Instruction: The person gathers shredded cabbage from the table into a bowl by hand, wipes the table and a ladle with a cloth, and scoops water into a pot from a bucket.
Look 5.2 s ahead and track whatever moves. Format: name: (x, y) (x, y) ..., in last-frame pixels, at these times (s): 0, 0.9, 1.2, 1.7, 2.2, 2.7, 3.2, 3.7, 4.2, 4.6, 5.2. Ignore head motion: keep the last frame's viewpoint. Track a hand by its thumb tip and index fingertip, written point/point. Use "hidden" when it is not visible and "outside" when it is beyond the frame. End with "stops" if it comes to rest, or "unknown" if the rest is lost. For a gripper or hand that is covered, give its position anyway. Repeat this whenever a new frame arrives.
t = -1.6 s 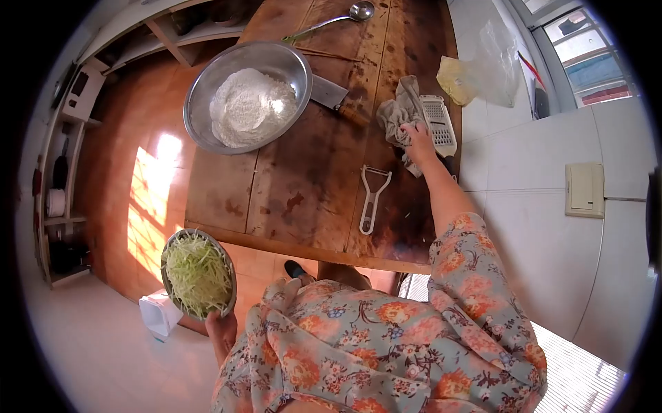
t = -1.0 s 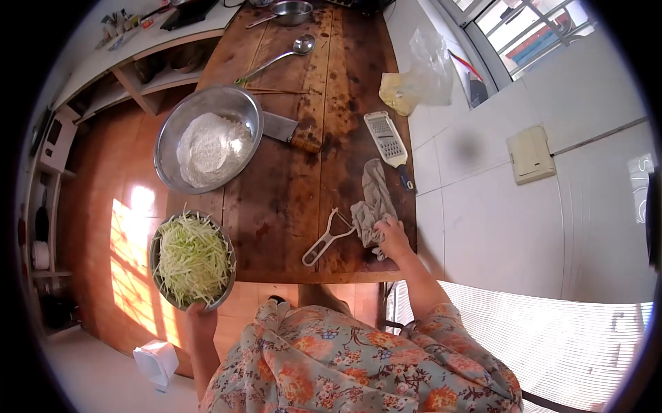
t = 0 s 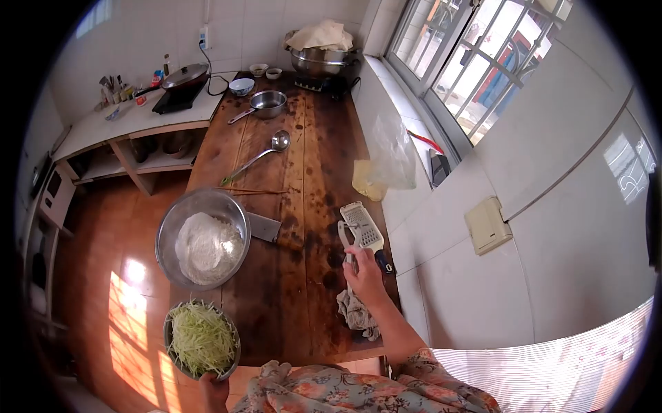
metal bowl of shredded cabbage: (202, 339) (202, 339) (201, 341) (203, 339) (203, 338) (203, 337) (201, 338) (201, 336) (204, 338) (203, 338) (179, 383)
grey cloth: (357, 312) (357, 312) (357, 312) (363, 300) (322, 339) (326, 311) (314, 278) (383, 326) (383, 313) (322, 298) (238, 312)
white vegetable peeler: (346, 243) (404, 115) hidden hidden hidden hidden hidden hidden hidden hidden hidden
left hand: (217, 378)/(213, 364) (219, 375)/(217, 361) (218, 377)/(215, 366) (215, 370)/(214, 363) (216, 372)/(217, 363) (214, 372)/(213, 359) (214, 374)/(214, 364) (213, 375)/(209, 361) (211, 371)/(214, 367) (213, 373)/(209, 358) outside/(201, 404)
right hand: (351, 263)/(353, 250) (415, 119)/(418, 115) (391, 105)/(393, 99) (352, 310)/(357, 288) (314, 357)/(304, 349) (324, 318)/(318, 305) (312, 277)/(313, 265) (388, 333)/(393, 321) (382, 306)/(395, 295) (296, 300)/(307, 279) (234, 320)/(228, 299)

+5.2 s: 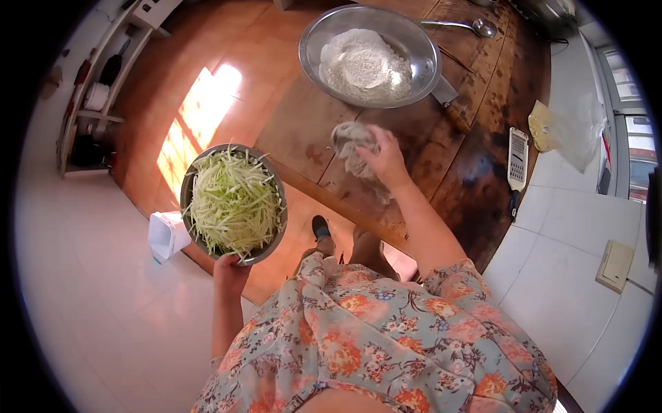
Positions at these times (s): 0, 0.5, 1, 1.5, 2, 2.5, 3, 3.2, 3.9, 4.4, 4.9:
metal bowl of shredded cabbage: (234, 203) (278, 177) (375, 174) (399, 174) (412, 175) stops
grey cloth: (356, 152) (385, 210) (457, 300) (458, 263) (424, 254) (261, 228) (174, 224) (174, 197) (157, 123) (160, 73) (239, 56)
left hand: (237, 254)/(243, 237) (265, 232)/(268, 212) (335, 208)/(344, 198) (367, 198)/(373, 193) (348, 207)/(353, 201) (259, 219)/(262, 215) (196, 197)/(199, 193) (194, 171)/(200, 168) (165, 104)/(179, 104) (180, 57)/(188, 61) (232, 50)/(260, 53)
right hand: (357, 158)/(364, 131) (357, 225)/(350, 200) (457, 304)/(469, 299) (459, 263)/(474, 250) (427, 255)/(441, 238) (269, 226)/(266, 210) (165, 219)/(167, 216) (170, 181)/(173, 183) (169, 120)/(171, 116) (167, 84)/(172, 68) (278, 53)/(280, 52)

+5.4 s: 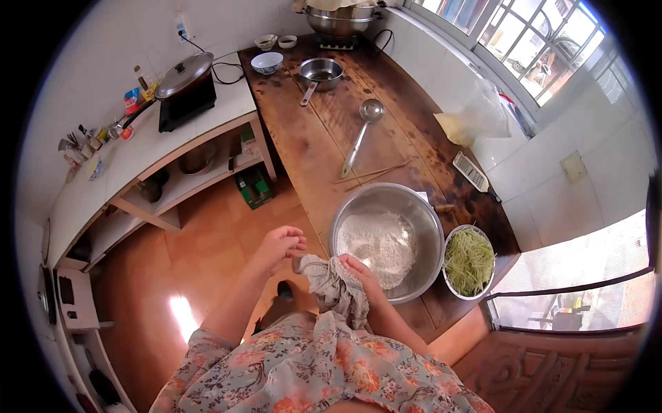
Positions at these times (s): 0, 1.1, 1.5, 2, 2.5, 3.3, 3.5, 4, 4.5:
grey cloth: (336, 288) (328, 158) (315, 151) (307, 145) (314, 148) (315, 149) (317, 152) (311, 150) (319, 156)
steel ladle: (361, 136) (360, 128) (341, 115) (335, 111) (339, 111) (339, 114) stops
left hand: (296, 238)/(300, 233) (344, 161)/(340, 153) (324, 132)/(324, 135) (315, 124)/(314, 129) (318, 125)/(317, 130) (319, 128)/(317, 134) (319, 128)/(318, 133) (318, 131)/(317, 140) (320, 129)/(320, 135)
right hand: (346, 263)/(334, 266) (338, 160)/(345, 158) (333, 136)/(335, 136) (325, 129)/(327, 130) (329, 130)/(331, 131) (326, 133)/(328, 136) (331, 133)/(332, 135) (322, 136)/(326, 139) (337, 136)/(339, 138)

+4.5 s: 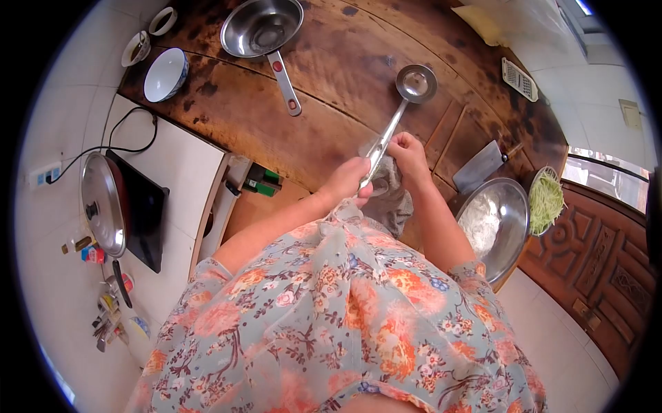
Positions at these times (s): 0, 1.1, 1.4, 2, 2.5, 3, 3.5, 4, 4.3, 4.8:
grey cloth: (388, 196) (385, 195) (385, 194) (385, 193) (386, 194) (388, 185) (388, 182) stops
left hand: (369, 162)/(374, 170) (370, 157)/(375, 164) (371, 157)/(375, 169) (370, 154)/(374, 165) (369, 153)/(373, 162) (369, 153)/(370, 162) (371, 151)/(369, 160) (372, 158)/(366, 159) (373, 158)/(364, 163) (373, 158)/(366, 158)
right hand: (387, 144)/(391, 146) (381, 160)/(382, 158) (383, 156)/(383, 157) (383, 157)/(383, 153) (382, 155)/(382, 152) (391, 133)/(390, 135) (390, 133)/(391, 138) (390, 137)/(392, 142) (393, 138)/(387, 139) (387, 133)/(382, 134)

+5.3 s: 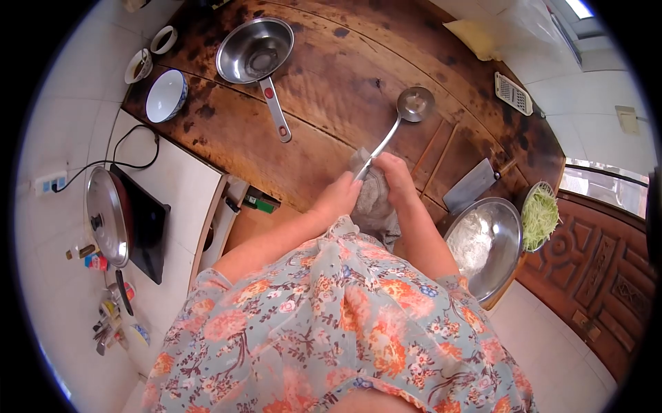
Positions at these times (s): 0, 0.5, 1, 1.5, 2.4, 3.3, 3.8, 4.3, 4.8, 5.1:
grey cloth: (372, 197) (377, 196) (372, 189) (402, 80) (393, 76) (393, 76) (389, 76) (478, 82) (548, 122) (551, 126)
steel ladle: (387, 139) (388, 131) (346, 138) (305, 136) (325, 101) (332, 88) (333, 93) (332, 97) (329, 100) (332, 102)
pair of wooden chopsticks: (435, 151) (435, 151) (435, 151) (435, 151) (435, 151) (448, 87) (428, 55) (577, 109) (581, 125) (585, 112)
left hand: (360, 182)/(355, 186) (358, 181)/(356, 191) (324, 176)/(328, 187) (291, 179)/(296, 188) (317, 154)/(314, 163) (324, 145)/(316, 137) (323, 158)/(315, 150) (321, 159)/(314, 150) (319, 154)/(310, 150) (299, 151)/(300, 155)
right hand: (374, 160)/(370, 160) (368, 153)/(374, 143) (382, 167)/(382, 164) (425, 61)/(429, 44) (438, 148)/(449, 132) (436, 101)/(446, 88) (399, 86)/(416, 67) (522, 94)/(527, 98) (565, 120)/(568, 121) (533, 121)/(530, 116)

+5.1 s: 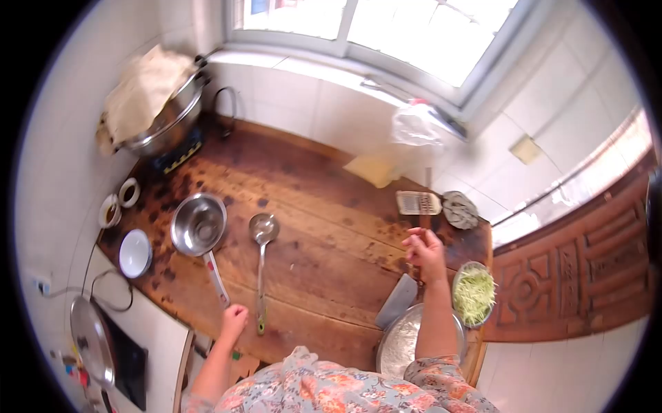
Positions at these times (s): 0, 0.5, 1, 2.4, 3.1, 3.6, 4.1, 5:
pair of wooden chopsticks: (426, 227) (410, 349) (401, 404) outside outside outside outside outside
small steel saucepan: (199, 224) (199, 224) (195, 224) (518, 407) outside outside outside outside
left hand: (246, 310)/(247, 313) (209, 270)/(215, 275) (209, 266)/(209, 274) outside outside outside outside outside
right hand: (416, 236)/(414, 233) (400, 353)/(398, 345) (389, 409)/(389, 401) outside outside outside outside outside

